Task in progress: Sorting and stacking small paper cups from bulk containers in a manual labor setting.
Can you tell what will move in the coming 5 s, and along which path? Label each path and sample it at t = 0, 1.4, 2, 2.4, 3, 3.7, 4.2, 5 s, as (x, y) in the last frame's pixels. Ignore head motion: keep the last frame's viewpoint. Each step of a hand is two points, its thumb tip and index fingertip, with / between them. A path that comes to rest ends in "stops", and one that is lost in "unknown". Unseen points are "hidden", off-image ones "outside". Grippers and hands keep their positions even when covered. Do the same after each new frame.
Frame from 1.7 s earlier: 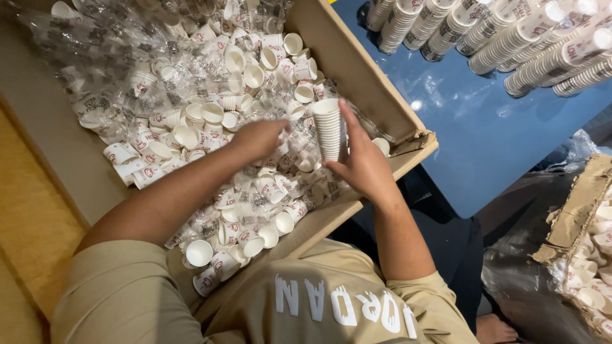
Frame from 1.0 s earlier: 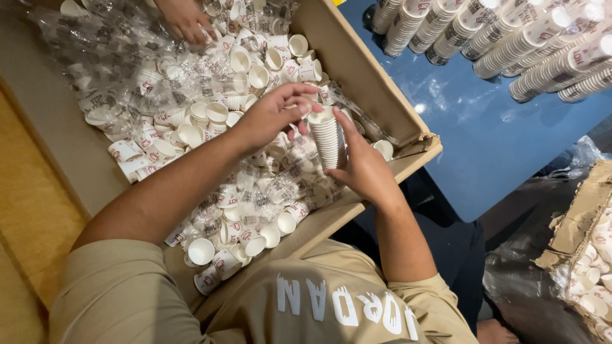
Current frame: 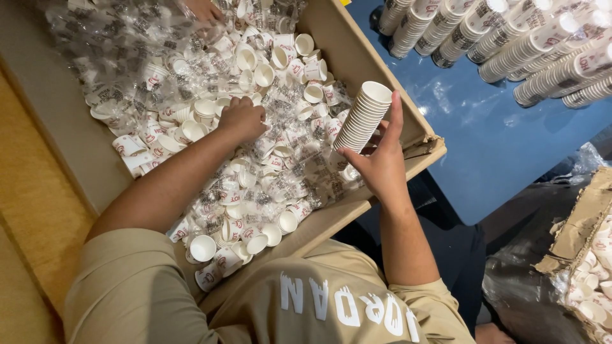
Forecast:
tall stack of white paper cups: (362, 118) (409, 118) (397, 121) (380, 123) (385, 119) (376, 131) (360, 137) (328, 137)
clear plastic sleeve: (279, 124) (336, 137) (337, 146) (332, 142) (341, 134) (338, 147) (339, 151) (331, 160)
left hand: (267, 128)/(264, 116) (323, 144)/(327, 130) (323, 160)/(317, 159) (324, 161)/(323, 159) (326, 153)/(331, 144) (336, 166)/(344, 133) (336, 167)/(343, 129) (330, 154)/(333, 112)
right hand: (342, 150)/(401, 94) (377, 140)/(466, 120) (367, 146)/(451, 114) (351, 151)/(428, 108) (354, 148)/(433, 110) (350, 162)/(423, 118) (341, 178)/(397, 129) (338, 175)/(350, 137)

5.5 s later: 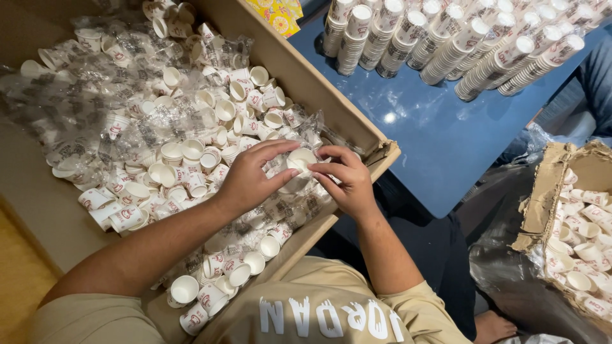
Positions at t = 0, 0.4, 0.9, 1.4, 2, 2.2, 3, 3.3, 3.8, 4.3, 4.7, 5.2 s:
tall stack of white paper cups: (299, 167) (299, 199) (296, 200) (302, 188) (303, 200) (304, 202) (301, 193) (303, 201) (303, 201) (295, 202) (300, 199) (314, 186)
clear plastic sleeve: (298, 186) (299, 199) (296, 200) (304, 188) (303, 199) (305, 201) (301, 193) (303, 201) (303, 201) (295, 202) (300, 199) (314, 186)
left hand: (295, 174)/(297, 143) (303, 191)/(300, 181) (298, 178)/(299, 160) (306, 190)/(304, 168) (305, 203)/(308, 176) (303, 207)/(302, 189) (301, 184)/(298, 175) (307, 200)/(304, 189) (304, 205)/(305, 184) (303, 199)/(302, 181) (296, 209)/(304, 183) (299, 200)/(294, 188)
right hand: (315, 175)/(312, 165) (313, 181)/(312, 176) (304, 193)/(308, 159) (319, 175)/(325, 161) (321, 186)/(319, 181) (314, 194)/(313, 186) (302, 198)/(307, 167) (303, 205)/(314, 187) (304, 200)/(312, 186) (303, 197)/(311, 175) (304, 198)/(313, 180) (306, 197)/(309, 172)

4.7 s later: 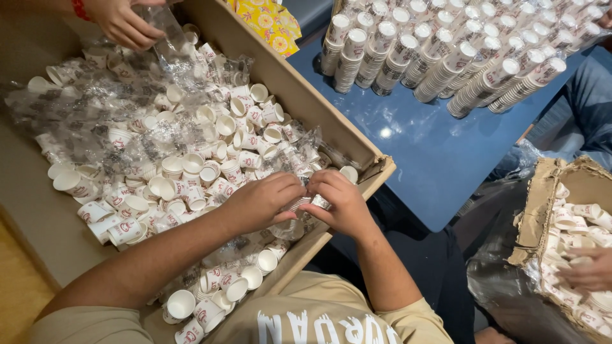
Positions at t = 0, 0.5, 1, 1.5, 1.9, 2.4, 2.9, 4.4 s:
tall stack of white paper cups: (296, 210) (307, 197) (305, 198) (322, 189) (462, 128) (471, 126) (462, 94) (465, 95)
clear plastic sleeve: (296, 210) (307, 197) (305, 198) (322, 189) (459, 131) (471, 126) (462, 94) (465, 95)
left hand: (293, 220)/(301, 195) (296, 211)/(291, 200) (299, 208)/(299, 192) (306, 227)/(306, 192) (299, 215)/(303, 183) (298, 207)/(307, 183) (280, 209)/(289, 183) (235, 234)/(247, 231)
right hand: (301, 210)/(310, 192) (303, 209)/(305, 185) (304, 233)/(302, 184) (311, 203)/(317, 166) (456, 142)/(468, 130) (491, 125)/(522, 116) (458, 105)/(497, 69) (309, 182)/(309, 164)

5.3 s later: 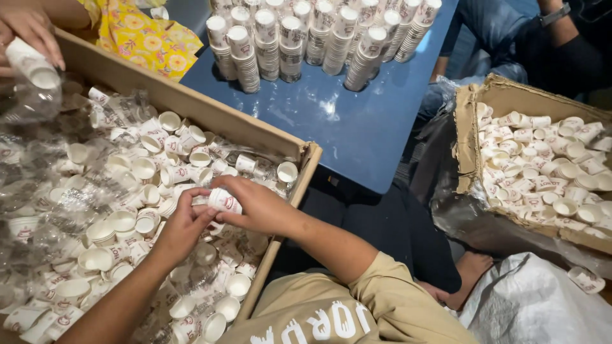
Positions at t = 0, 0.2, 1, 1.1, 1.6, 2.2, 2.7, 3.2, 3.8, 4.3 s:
short stack of white paper cups: (223, 201) (235, 186) (235, 193) (235, 192) (234, 194) (218, 204) (219, 193) (221, 195) (214, 208) (217, 217)
few nested paper cups with red print: hidden hidden (223, 255) (215, 235) (196, 188) (208, 197) (214, 184) (215, 191) (209, 203) (212, 212)
single paper cup with red print: hidden hidden hidden hidden hidden hidden (172, 196) (183, 191) (202, 197) (205, 206)
left hand: (213, 208)/(210, 199) (237, 262)/(234, 266) (221, 270)/(223, 242) (214, 249)/(214, 220) (199, 204)/(179, 174) (215, 214)/(195, 164) (178, 217)/(190, 210) (194, 197)/(182, 176) (212, 208)/(207, 187) (214, 213)/(203, 194)
right hand: (218, 219)/(214, 184) (223, 202)/(231, 168) (224, 209)/(228, 175) (225, 207)/(228, 169) (231, 210)/(225, 177) (225, 225)/(210, 189) (221, 218)/(213, 172) (230, 218)/(221, 163) (226, 233)/(209, 171) (223, 243)/(206, 189)

